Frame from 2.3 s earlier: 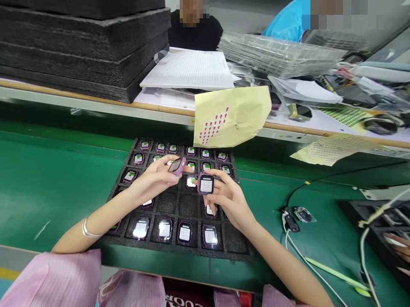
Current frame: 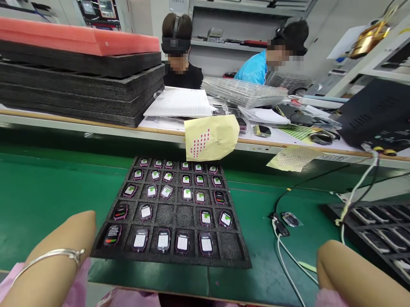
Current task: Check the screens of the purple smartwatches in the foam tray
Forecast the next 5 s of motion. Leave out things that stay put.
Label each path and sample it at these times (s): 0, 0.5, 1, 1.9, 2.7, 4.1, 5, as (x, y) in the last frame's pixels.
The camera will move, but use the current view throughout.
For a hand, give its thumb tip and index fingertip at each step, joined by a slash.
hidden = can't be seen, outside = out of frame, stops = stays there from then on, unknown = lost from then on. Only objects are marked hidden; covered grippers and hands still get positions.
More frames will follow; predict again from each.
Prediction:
purple smartwatch: hidden hidden (151, 185) (174, 190) (173, 191) (172, 193) (167, 210)
purple smartwatch: hidden hidden (227, 179) (203, 189) (203, 193) (196, 194) (191, 213)

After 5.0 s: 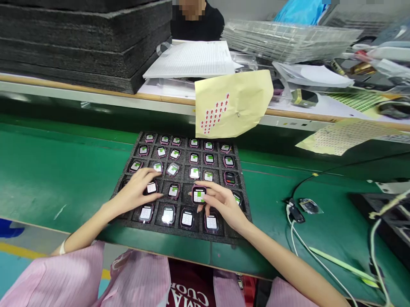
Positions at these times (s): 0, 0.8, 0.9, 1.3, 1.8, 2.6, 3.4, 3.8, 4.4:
purple smartwatch: (128, 185) (128, 185) (128, 185) (130, 185) (127, 184) (147, 185) (158, 190) (160, 189) (160, 193)
purple smartwatch: (151, 188) (151, 188) (151, 188) (151, 188) (156, 182) (181, 189) (188, 188) (192, 191) (196, 198)
left hand: (159, 191)/(161, 174) (118, 204)/(120, 189) (120, 199)/(125, 185) (133, 187)/(135, 181) (138, 192)/(137, 173) (159, 195)/(158, 165) (167, 192)/(170, 173) (167, 189)/(171, 175) (167, 193)/(171, 177)
right hand: (201, 196)/(195, 183) (198, 207)/(193, 182) (195, 203)/(190, 181) (198, 198)/(192, 181) (155, 190)/(151, 183) (184, 199)/(180, 172) (192, 190)/(188, 175) (191, 186)/(191, 177) (197, 194)/(196, 183)

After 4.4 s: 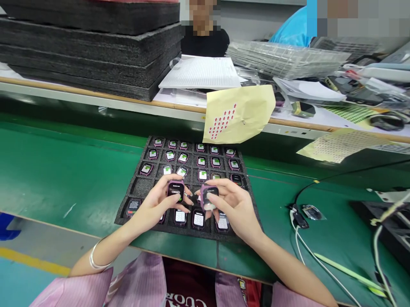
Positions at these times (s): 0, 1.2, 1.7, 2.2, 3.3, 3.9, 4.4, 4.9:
purple smartwatch: (176, 192) hidden hidden hidden (195, 175) (195, 177) (190, 174) (155, 182)
purple smartwatch: (209, 197) hidden hidden (226, 180) (226, 180) (227, 184) (221, 184) (188, 182)

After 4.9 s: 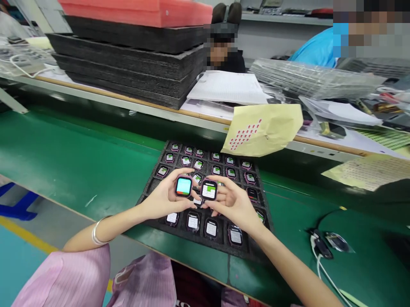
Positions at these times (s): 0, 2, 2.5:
purple smartwatch: (184, 186) hidden (162, 185)
purple smartwatch: (209, 190) (202, 210) hidden
purple smartwatch: hidden (197, 171) (204, 177)
purple smartwatch: (172, 217) (257, 192) (241, 183)
left hand: (195, 203)/(195, 171) (217, 189)/(216, 167) (219, 184)/(220, 163)
right hand: (205, 201)/(207, 178) (248, 201)/(244, 173) (245, 185)/(239, 168)

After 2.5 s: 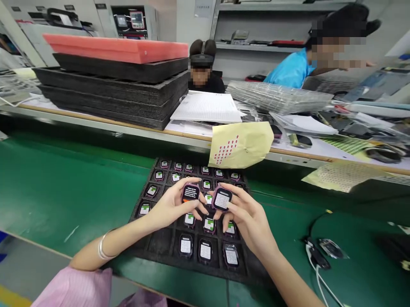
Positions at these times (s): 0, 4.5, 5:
purple smartwatch: (222, 200) (218, 224) (215, 219)
right hand: (227, 201)/(221, 184) (215, 221)/(211, 208) (219, 227)/(213, 202)

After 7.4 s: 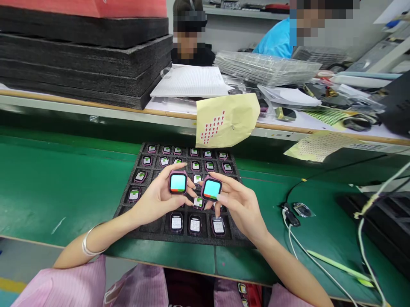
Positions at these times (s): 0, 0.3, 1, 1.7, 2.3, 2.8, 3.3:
purple smartwatch: (177, 182) (164, 189) (115, 218) (126, 226) stops
purple smartwatch: (211, 188) (204, 192) (143, 217) (148, 219) (152, 221) stops
purple smartwatch: (176, 222) (176, 222) (176, 224) (176, 225) (185, 182) (194, 184) (190, 180)
purple smartwatch: (195, 224) (195, 224) (193, 224) (192, 223) (222, 186) (219, 185) (219, 188)
left hand: (191, 197)/(189, 164) (182, 198)/(180, 169) (131, 220)/(135, 201) (176, 229)/(176, 218) (190, 194)/(188, 171) (197, 194)/(200, 185) (187, 187)/(197, 165)
right hand: (217, 192)/(209, 172) (203, 201)/(202, 176) (148, 226)/(141, 207) (193, 233)/(190, 218) (220, 201)/(224, 173) (224, 181)/(221, 173) (226, 182)/(217, 175)

